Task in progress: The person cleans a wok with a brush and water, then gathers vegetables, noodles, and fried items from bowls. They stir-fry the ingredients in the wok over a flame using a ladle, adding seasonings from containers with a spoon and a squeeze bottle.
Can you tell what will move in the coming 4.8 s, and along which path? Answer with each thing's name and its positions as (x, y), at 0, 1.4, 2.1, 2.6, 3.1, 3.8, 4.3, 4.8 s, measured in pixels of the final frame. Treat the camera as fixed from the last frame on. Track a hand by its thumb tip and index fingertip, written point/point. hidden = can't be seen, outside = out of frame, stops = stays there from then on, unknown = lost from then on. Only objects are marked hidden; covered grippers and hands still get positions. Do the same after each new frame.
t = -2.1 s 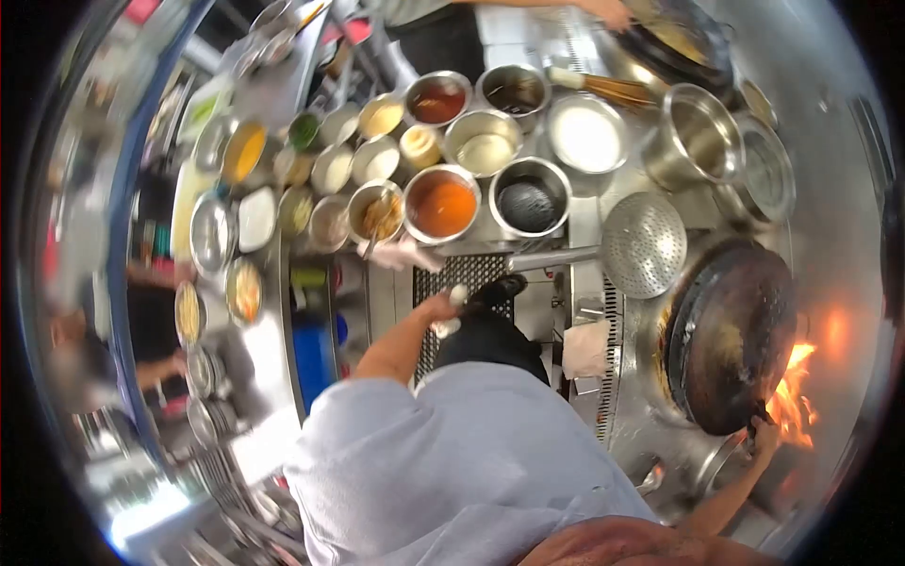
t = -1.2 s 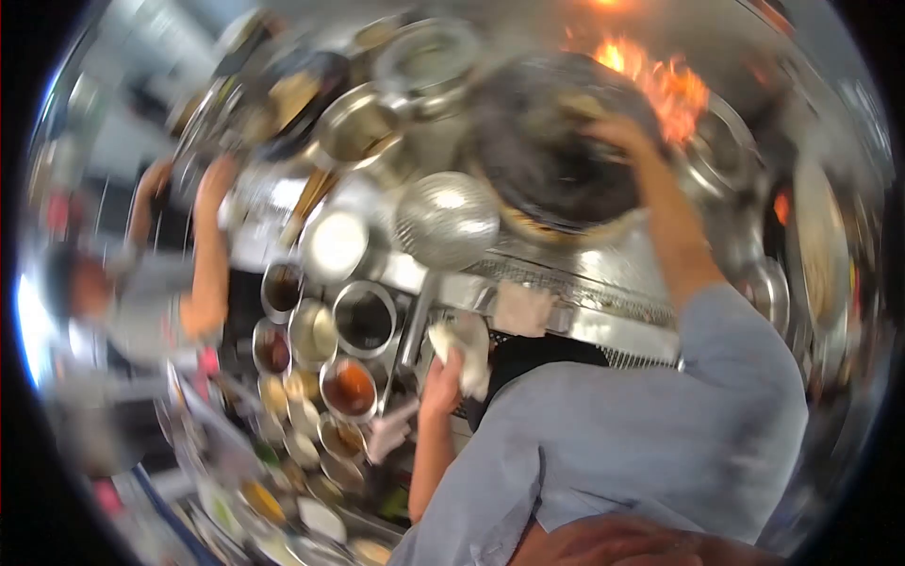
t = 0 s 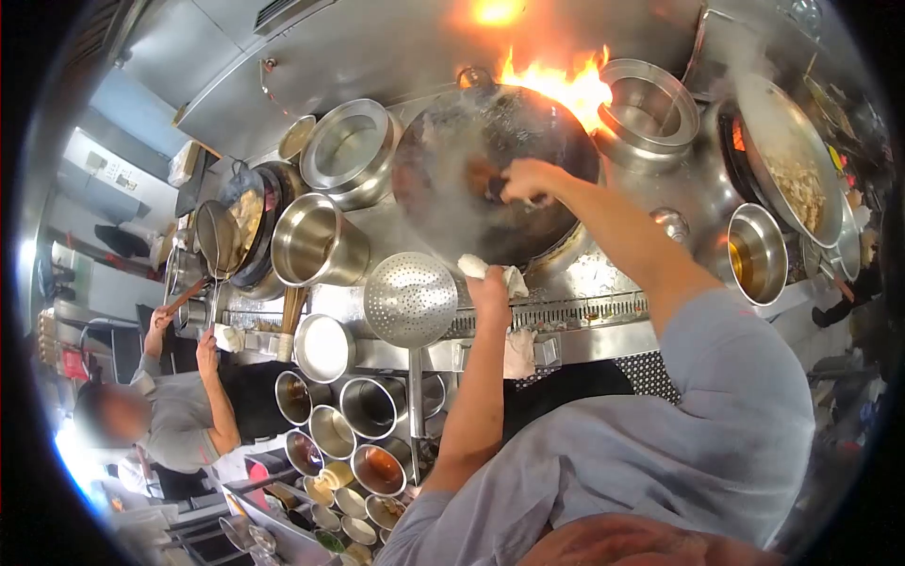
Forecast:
black wok: (495, 173) (509, 208) (527, 123) (474, 204) (485, 187) (506, 197) (492, 222) (492, 222)
bamboo wok brush: (488, 181) (659, 203) (596, 272) (609, 246) (503, 148) (522, 211) (630, 251) (620, 276)
white cloth: (492, 275) (460, 313) (494, 190) (458, 291) (488, 269) (492, 299) (522, 517) (542, 546)
left hand: (499, 265)/(493, 259) (466, 306)/(464, 296) (512, 230)/(450, 185) (479, 302)/(445, 296) (489, 266)/(465, 273) (494, 291)/(488, 283) (512, 518)/(514, 501) (533, 549)/(531, 535)
right hand: (510, 201)/(517, 195) (652, 262)/(657, 226) (616, 313)/(618, 259) (643, 285)/(629, 239) (522, 180)/(503, 149) (545, 221)/(508, 201) (633, 264)/(631, 246) (626, 294)/(631, 267)

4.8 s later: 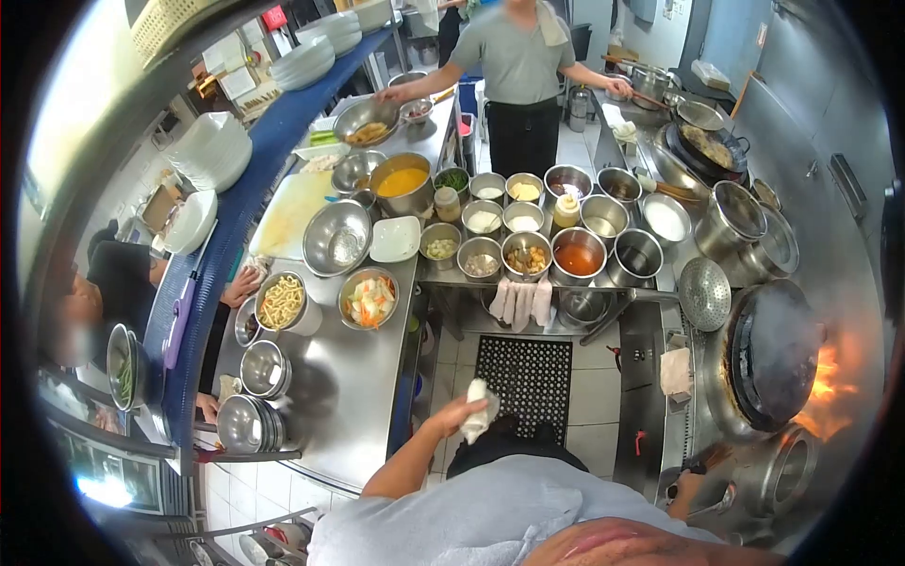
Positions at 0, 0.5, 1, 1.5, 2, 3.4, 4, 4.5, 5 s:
white cloth: (478, 410) (460, 412) (451, 468) (444, 461) (474, 458) (374, 399) (366, 409) (380, 401) (425, 398)
long steel ladle: (718, 502) (718, 502) (718, 502) (718, 502) (718, 502) (718, 502) (718, 502) (718, 502) (696, 511)
pink towel: (522, 303) (522, 303) (522, 303) (522, 302) (513, 336) (522, 301) stops
left hand: (488, 401)/(488, 399) (475, 419)/(477, 406) (464, 469)/(460, 463) (454, 458)/(444, 450) (469, 451)/(460, 451) (389, 411)/(370, 396) (375, 423)/(357, 415) (392, 410)/(374, 393) (433, 413)/(428, 398)
right hand: (686, 472)/(704, 472) (644, 406)/(642, 403) (537, 432)/(544, 435) (543, 317)/(559, 302) (516, 314)/(513, 315) (439, 386)/(438, 379) (351, 432)/(347, 427) (442, 432)/(436, 423) (684, 511)/(699, 512)

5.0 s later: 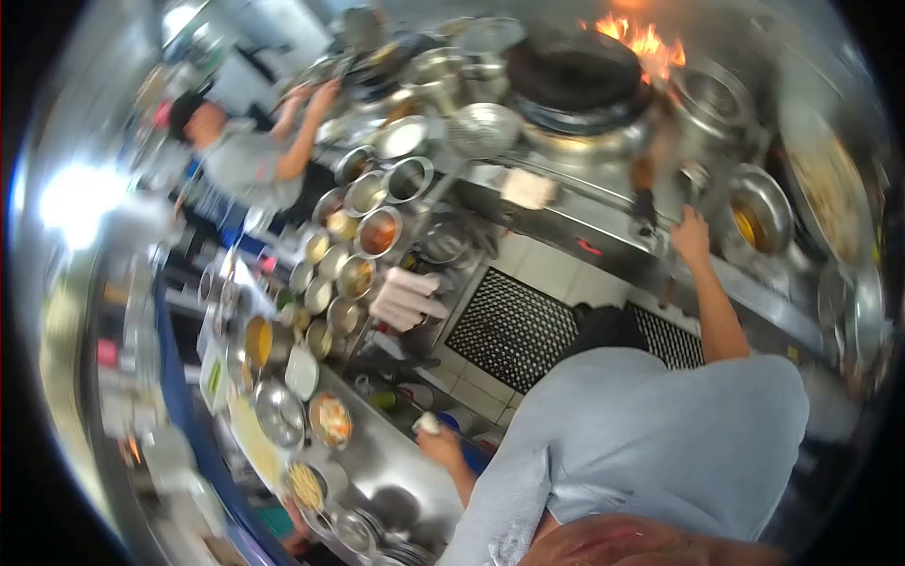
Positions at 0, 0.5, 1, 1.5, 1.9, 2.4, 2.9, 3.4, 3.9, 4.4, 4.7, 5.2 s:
white cloth: (427, 423) (529, 358) (519, 362) (510, 366) (503, 377) (494, 391) (465, 382) (434, 372) (398, 396) (367, 353) (360, 329) (363, 332)
long steel ladle: (684, 212) (697, 210) (788, 261) (777, 258) (783, 258) (727, 146) (576, 89) (584, 96) stops
left hand: (444, 424)/(429, 420) (520, 368)/(516, 360) (521, 368)/(520, 356) (522, 364)/(519, 357) (510, 373)/(508, 366) (503, 372)/(500, 366) (463, 367)/(453, 367) (438, 364)/(432, 371) (391, 385)/(395, 388) (358, 347)/(355, 348) (347, 322)/(348, 328) (351, 325)/(350, 334)
right hand: (673, 226)/(684, 209) (675, 259)/(687, 253) (772, 304)/(773, 305) (778, 297)/(770, 292) (783, 302)/(774, 290) (742, 186)/(726, 176) (583, 123)/(586, 105) (362, 268)/(353, 267) (331, 317)/(324, 318) (357, 320)/(350, 325) stops

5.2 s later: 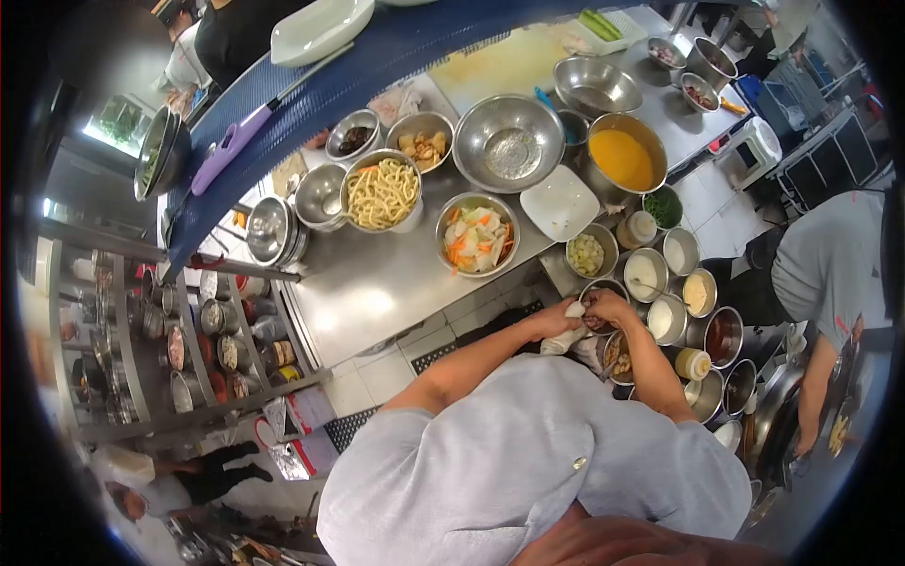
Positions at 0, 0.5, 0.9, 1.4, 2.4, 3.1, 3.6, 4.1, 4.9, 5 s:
white cloth: (566, 328) (479, 302) (465, 317) (552, 438) (577, 505) (580, 529) (586, 510) (605, 521) outside hidden
small steel bowl: (477, 235) (476, 236) (504, 266) (614, 436) (610, 513) (603, 555) (611, 538) (627, 555) outside hidden
chopped cabbage and carrots: (477, 238) (475, 238) (498, 265) (609, 417) (609, 483) (597, 509) (594, 485) (610, 497) outside outside
handful of raw meat strips: (595, 317) (598, 307) (613, 308) (649, 496) outside outside outside outside hidden hidden
left hand: (580, 324)/(575, 299) (470, 273)/(472, 271) (479, 293)/(479, 276) (583, 438)/(589, 425) (597, 512)/(598, 503) (598, 535)/(601, 527) (603, 520)/(606, 513) (622, 530)/(626, 524) outside unknown
right hand: (584, 314)/(583, 307) (596, 309)/(597, 303) (616, 309)/(617, 306) (651, 538)/(658, 528) (486, 507)/(485, 505) outside outside outside outside outside

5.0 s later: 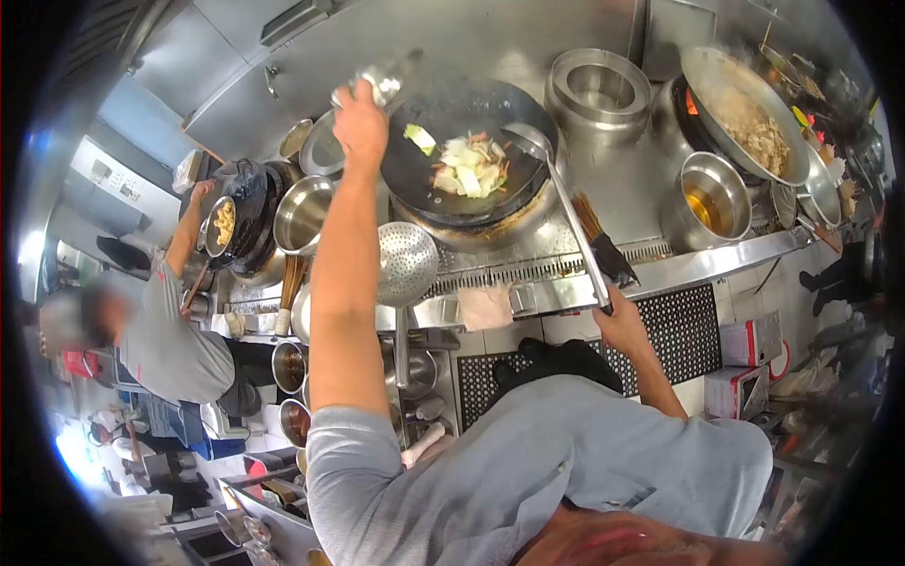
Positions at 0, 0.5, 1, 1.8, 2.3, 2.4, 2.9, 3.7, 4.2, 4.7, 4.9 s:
white cloth: (353, 93) (392, 265) (464, 519) (538, 555) (487, 421) (490, 394) (438, 357) (370, 374) (431, 313) (468, 227) (467, 235)
long steel ladle: (561, 198) (535, 156) (433, 269) (432, 440) (518, 184) (538, 193) (477, 146) (349, 142) (456, 137) (531, 167) (514, 154)
small steel bowl: (385, 82) (376, 207) (410, 505) outside stops
chopped cabbage and carrots: (471, 166) (471, 166) (471, 166) (471, 166) (471, 166) (471, 166) (471, 166) (471, 166) (471, 166) (471, 168) (467, 184)
left hand: (372, 107)/(369, 89) (376, 246)/(366, 240) (441, 522)/(432, 520) (527, 565)/(516, 559) (465, 434)/(470, 405) (464, 399)/(474, 371) (418, 350)/(439, 332) (349, 369)/(378, 348) (407, 300)/(434, 286) (469, 220)/(462, 217) (470, 228)/(465, 224)
right hand: (596, 307)/(600, 294) (546, 260)/(543, 255) (432, 374)/(440, 374) (455, 531)/(454, 541) (564, 286)/(555, 269) (604, 276)/(596, 256) (493, 212)/(494, 197) (345, 137)/(340, 149) (465, 139)/(454, 148) (568, 215)/(561, 203) (571, 232)/(564, 203)

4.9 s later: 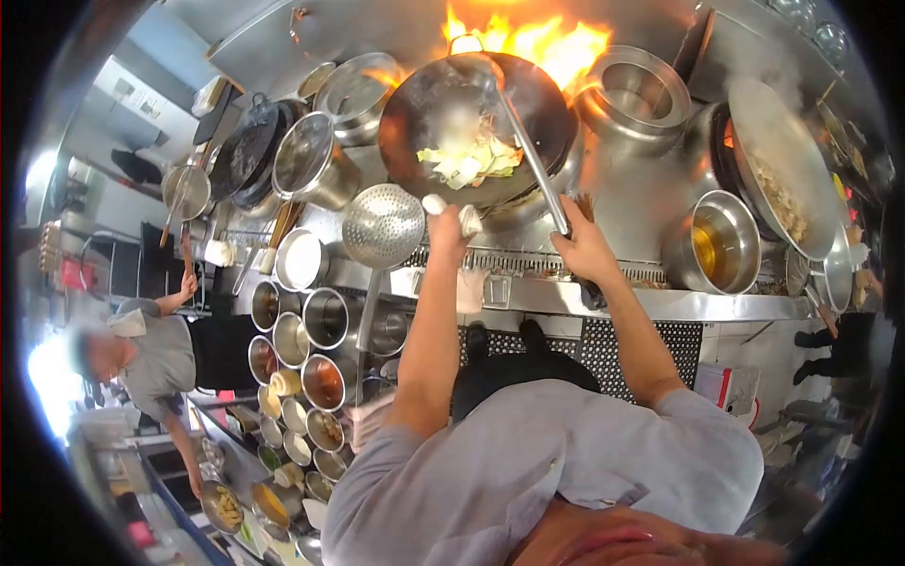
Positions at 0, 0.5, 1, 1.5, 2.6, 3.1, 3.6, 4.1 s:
white cloth: (452, 214) (448, 279) (367, 489) (375, 465) (382, 464) (397, 447) (412, 431) (355, 370)
long steel ladle: (520, 139) (473, 192) (337, 356) (332, 355) (320, 363) (331, 321) (506, 165) (394, 291)
chopped cabbage and carrots: (471, 160) (473, 138) stops
left hand: (457, 208)/(453, 202) (440, 265)/(452, 262) (363, 484)/(369, 473) (362, 467)/(364, 442) (367, 460)/(379, 440) (386, 444)/(405, 430) (397, 427)/(416, 417) (332, 371)/(360, 356)
right hand: (557, 237)/(559, 204) (492, 306)/(488, 282) (396, 414)/(391, 398) (383, 376)/(386, 370) (378, 395)/(373, 385) (413, 368)/(388, 363) (520, 221)/(521, 209) (404, 391)/(395, 378)

